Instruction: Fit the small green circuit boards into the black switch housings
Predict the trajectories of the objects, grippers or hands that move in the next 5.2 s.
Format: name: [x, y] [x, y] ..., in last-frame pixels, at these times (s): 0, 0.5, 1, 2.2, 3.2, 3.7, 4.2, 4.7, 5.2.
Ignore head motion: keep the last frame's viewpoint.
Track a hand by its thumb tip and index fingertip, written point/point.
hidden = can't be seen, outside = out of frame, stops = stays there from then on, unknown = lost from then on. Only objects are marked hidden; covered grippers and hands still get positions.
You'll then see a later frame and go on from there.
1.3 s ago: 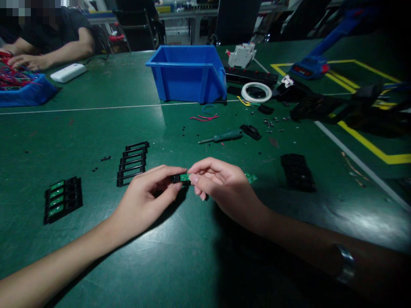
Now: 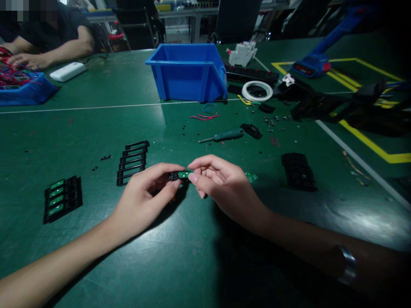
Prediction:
small green circuit board: [184, 175] [183, 173] [183, 175] [183, 178] [182, 177] [181, 178] [182, 182] stops
right hand: [190, 175]/[190, 170] [187, 178]/[190, 172] [186, 181]/[190, 175] [185, 184]/[190, 176] [189, 179]/[191, 174] [192, 177]/[190, 167] [188, 185]/[190, 166] stops

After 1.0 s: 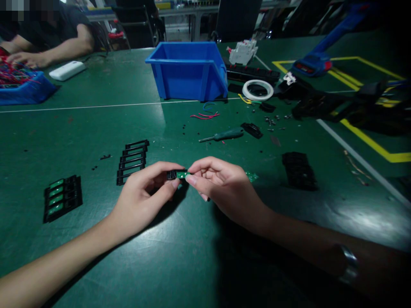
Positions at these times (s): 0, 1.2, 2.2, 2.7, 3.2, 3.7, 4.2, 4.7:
left hand: [179, 181]/[183, 172] [182, 184]/[186, 176] [181, 184]/[185, 175] [180, 184]/[185, 173] [180, 188]/[189, 175] stops
right hand: [186, 180]/[190, 174] [185, 183]/[190, 175] [189, 178]/[192, 173] [192, 176]/[190, 166] [189, 184]/[190, 165] [186, 185]/[189, 168] stops

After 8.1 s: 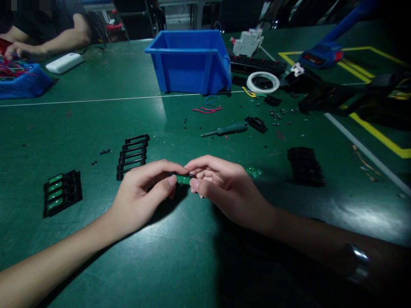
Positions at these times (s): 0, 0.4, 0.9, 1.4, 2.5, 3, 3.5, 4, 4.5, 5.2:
small green circuit board: [183, 181] [184, 179] [185, 178] [185, 180] [189, 173] stops
left hand: [175, 177]/[185, 174] [180, 176]/[188, 173] [180, 174]/[188, 173] [182, 177]/[191, 176] [185, 181]/[191, 168] stops
right hand: [191, 181]/[185, 173] [191, 180]/[187, 172] [192, 178]/[187, 172] [185, 184]/[185, 173] [196, 170]/[195, 180] stops

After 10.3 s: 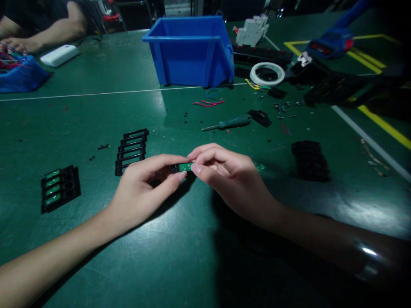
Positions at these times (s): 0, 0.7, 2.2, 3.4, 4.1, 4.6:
left hand: [187, 175]/[190, 162] [187, 176]/[190, 163] [187, 175]/[191, 161] [182, 167]/[190, 161] stops

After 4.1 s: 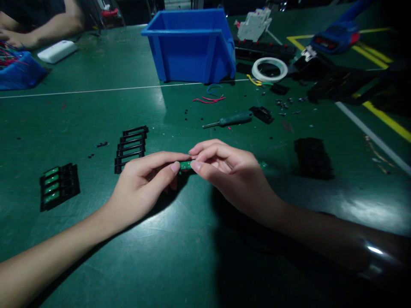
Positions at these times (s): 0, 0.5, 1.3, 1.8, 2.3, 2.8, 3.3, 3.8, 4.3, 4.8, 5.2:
left hand: [181, 165]/[190, 159] [179, 164]/[190, 159] [182, 164]/[190, 159] [184, 165]/[191, 160] [182, 164]/[190, 159] [186, 170]/[190, 160] [183, 165]/[189, 161] [184, 166]/[189, 162] [185, 168]/[187, 159] [190, 173]/[186, 160] [190, 171]/[187, 158]
right hand: [194, 164]/[197, 170] [193, 164]/[197, 170] [196, 163]/[199, 168] [196, 164]/[199, 170] [195, 163]/[197, 169] [194, 161]/[197, 167] [194, 163]/[197, 169] [193, 163]/[196, 169] [194, 161]/[195, 166] [186, 177]/[192, 165] [189, 177]/[189, 164]

